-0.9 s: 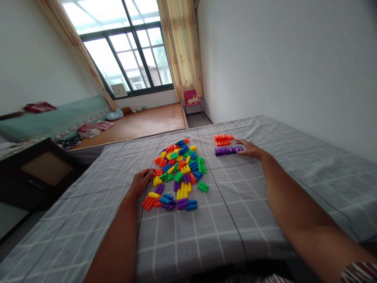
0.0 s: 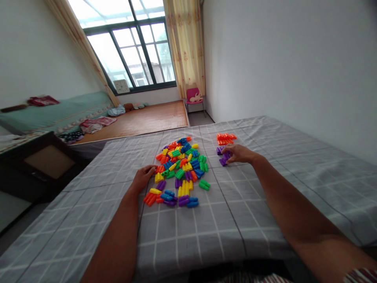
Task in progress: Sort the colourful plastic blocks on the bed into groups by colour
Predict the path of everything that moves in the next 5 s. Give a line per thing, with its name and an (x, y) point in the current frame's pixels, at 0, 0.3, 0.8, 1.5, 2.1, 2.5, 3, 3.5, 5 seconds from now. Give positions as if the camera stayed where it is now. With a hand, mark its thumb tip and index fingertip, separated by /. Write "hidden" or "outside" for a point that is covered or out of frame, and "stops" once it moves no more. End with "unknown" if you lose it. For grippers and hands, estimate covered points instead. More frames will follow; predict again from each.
purple plastic block: hidden hidden hidden hidden hidden hidden hidden (173, 150) (239, 157)
right hand: (228, 163)/(222, 156) (230, 164)/(225, 156) (227, 158)/(227, 154) (232, 161)/(232, 156) (182, 163)/(181, 160) (163, 169)/(160, 164) (181, 172)/(181, 172) (173, 151)/(167, 147) (239, 162)/(236, 157)

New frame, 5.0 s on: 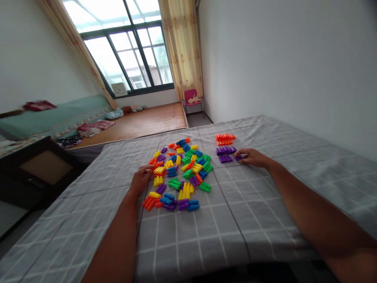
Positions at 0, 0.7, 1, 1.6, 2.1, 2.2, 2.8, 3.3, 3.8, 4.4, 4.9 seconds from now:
green plastic block: hidden hidden hidden hidden (212, 159) (211, 161) (209, 157) (209, 159) (213, 149) (249, 140) (251, 138)
right hand: (240, 162)/(237, 157) (231, 154)/(229, 151) (204, 169)/(201, 166) (200, 170)/(195, 166) (215, 156)/(210, 154) (214, 158)/(210, 156) (227, 145)/(226, 144) (214, 164)/(213, 163) (215, 149)/(214, 146) (255, 134)/(256, 136) (247, 140)/(252, 137)

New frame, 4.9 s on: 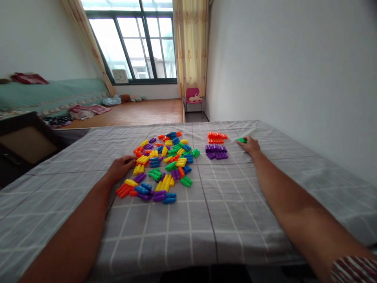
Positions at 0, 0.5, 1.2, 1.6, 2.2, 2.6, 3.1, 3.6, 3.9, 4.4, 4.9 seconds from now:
green plastic block: (196, 153) (196, 153) (196, 153) (196, 153) (196, 153) (196, 153) (194, 154) (234, 126) (252, 137) (248, 140) (245, 142)
right hand: (238, 143)/(243, 140) (241, 142)/(243, 140) (243, 142)/(247, 139) (209, 141)/(206, 138) (159, 174)/(161, 170) (151, 183)/(148, 180) (198, 159)/(192, 156) (230, 129)/(234, 126) (252, 139)/(254, 137) (250, 139)/(251, 140) (236, 125)/(236, 123)

